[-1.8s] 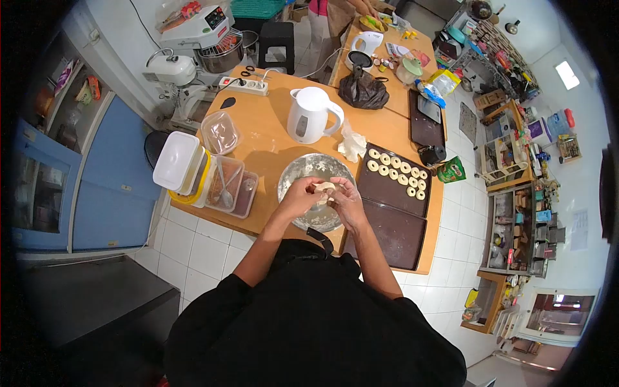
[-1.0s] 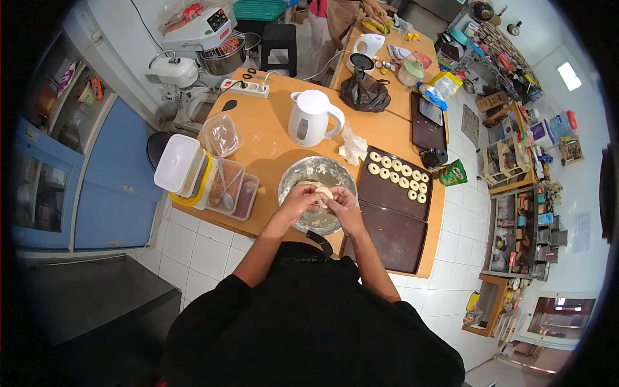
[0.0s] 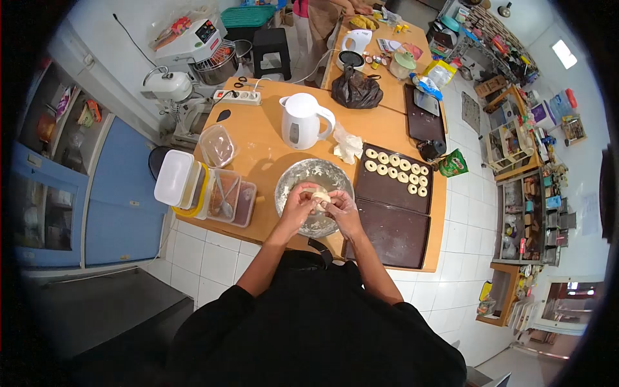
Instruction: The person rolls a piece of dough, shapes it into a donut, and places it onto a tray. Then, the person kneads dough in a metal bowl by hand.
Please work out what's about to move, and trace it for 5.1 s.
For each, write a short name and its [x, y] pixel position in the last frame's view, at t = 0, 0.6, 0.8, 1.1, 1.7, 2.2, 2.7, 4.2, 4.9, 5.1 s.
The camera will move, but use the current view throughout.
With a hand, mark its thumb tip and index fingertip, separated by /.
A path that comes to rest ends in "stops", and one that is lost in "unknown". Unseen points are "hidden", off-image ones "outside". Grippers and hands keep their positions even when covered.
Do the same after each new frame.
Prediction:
small dough ring: [320, 199] [341, 194] [352, 192] [368, 186] [400, 186] stops
left hand: [317, 198]/[316, 185] [338, 197]/[340, 186] [349, 194]/[350, 183] [364, 187]/[364, 178] [397, 185]/[397, 179] [404, 186]/[403, 182] [401, 186]/[399, 184] [372, 179]/[371, 174] [314, 186]/[306, 177] [304, 191]/[297, 180]
right hand: [325, 200]/[329, 194] [347, 196]/[348, 187] [356, 194]/[359, 187] [375, 187]/[375, 181] [406, 188]/[406, 183] [410, 189]/[411, 187] [406, 191]/[408, 188] [396, 186]/[396, 183] [337, 186]/[336, 180] [318, 192]/[319, 184]

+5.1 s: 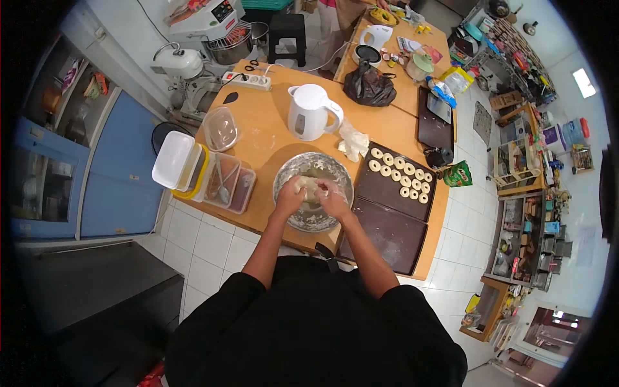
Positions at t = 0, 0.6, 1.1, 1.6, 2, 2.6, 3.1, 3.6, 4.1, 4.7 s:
left hand: [303, 184]/[297, 173] [299, 202]/[299, 189] [304, 199]/[301, 188] [282, 180]/[275, 166] [280, 185]/[277, 171] [280, 187]/[279, 173] [281, 185]/[279, 171] [281, 183]/[278, 169] stops
right hand: [317, 188]/[319, 179] [305, 198]/[313, 176] [305, 191]/[316, 176] [288, 195]/[312, 171] [300, 194]/[309, 175] [308, 191]/[317, 181] [305, 194]/[314, 178] [312, 180]/[320, 174] [302, 187]/[310, 184] [310, 198]/[318, 181]

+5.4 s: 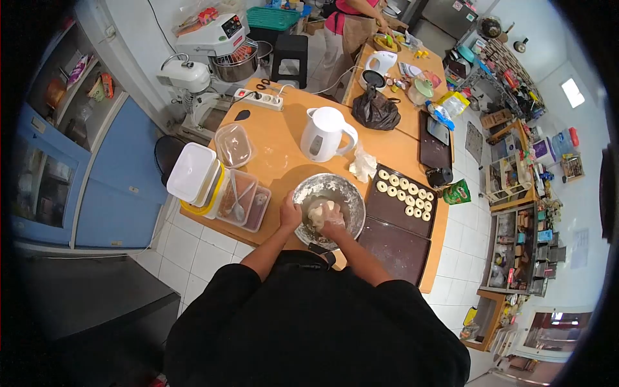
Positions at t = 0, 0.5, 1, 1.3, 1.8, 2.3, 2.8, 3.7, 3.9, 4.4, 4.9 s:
large lump of dough: [322, 213] [321, 215] [321, 213] [321, 211] [326, 205] [329, 210] [327, 200] [320, 215] [317, 219] [325, 198] [318, 206]
right hand: [318, 225]/[320, 202] [320, 218]/[329, 205] [314, 220]/[326, 204] [318, 222]/[327, 200] [309, 213]/[322, 197] [326, 204]/[332, 197] [322, 199]/[328, 197] [315, 208]/[316, 201] [311, 220]/[318, 211] [318, 200]/[336, 183] [315, 216]/[317, 214]

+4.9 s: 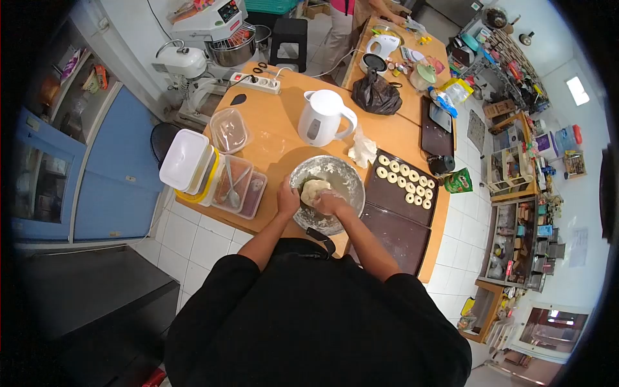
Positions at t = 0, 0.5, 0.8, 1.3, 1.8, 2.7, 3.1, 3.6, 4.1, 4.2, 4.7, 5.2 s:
large lump of dough: [315, 192] [319, 190] [319, 190] [320, 189] [319, 189] [318, 190] [319, 190] [317, 195] [317, 208] [317, 207] [316, 201] [317, 199]
right hand: [312, 202]/[314, 200] [305, 196]/[310, 208] [309, 197]/[310, 206] [304, 196]/[305, 202] [305, 195]/[311, 201] [312, 211]/[322, 214] [313, 187]/[310, 197] [315, 180]/[319, 178] [310, 213]/[319, 215] [310, 213]/[317, 219] [313, 198]/[321, 205] [309, 200]/[308, 183]

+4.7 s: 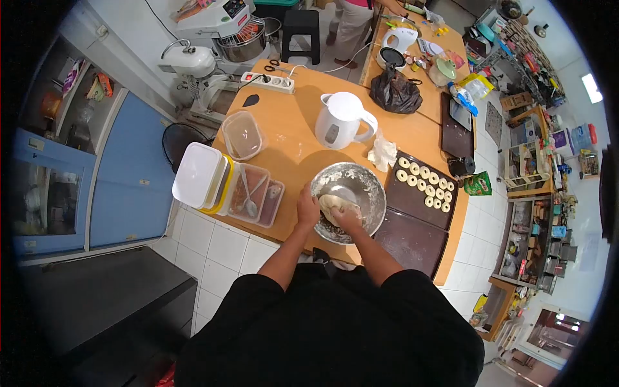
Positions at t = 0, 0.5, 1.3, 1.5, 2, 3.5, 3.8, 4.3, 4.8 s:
large lump of dough: [336, 208] [336, 206] [345, 204] [346, 206] [341, 204] [341, 194] [341, 199] stops
right hand: [332, 206]/[340, 211] [328, 207]/[327, 190] [340, 202]/[347, 194] [332, 196]/[339, 188] [345, 183]/[348, 180] [337, 202]/[347, 186] [342, 213]/[342, 202] [337, 199]/[352, 185] [334, 204]/[341, 188]

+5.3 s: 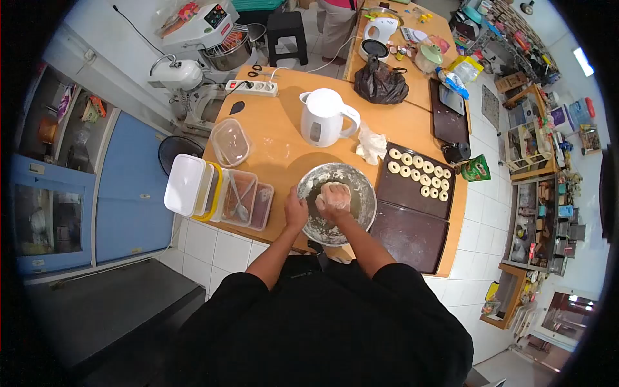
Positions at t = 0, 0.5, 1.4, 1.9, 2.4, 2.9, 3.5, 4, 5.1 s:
right hand: [319, 196]/[324, 187] [317, 182]/[322, 183] [312, 207]/[317, 181] [326, 185]/[324, 183] [311, 201]/[320, 204] [330, 176]/[318, 180] [316, 195]/[324, 209] [328, 187]/[320, 202] [323, 214]/[329, 215]

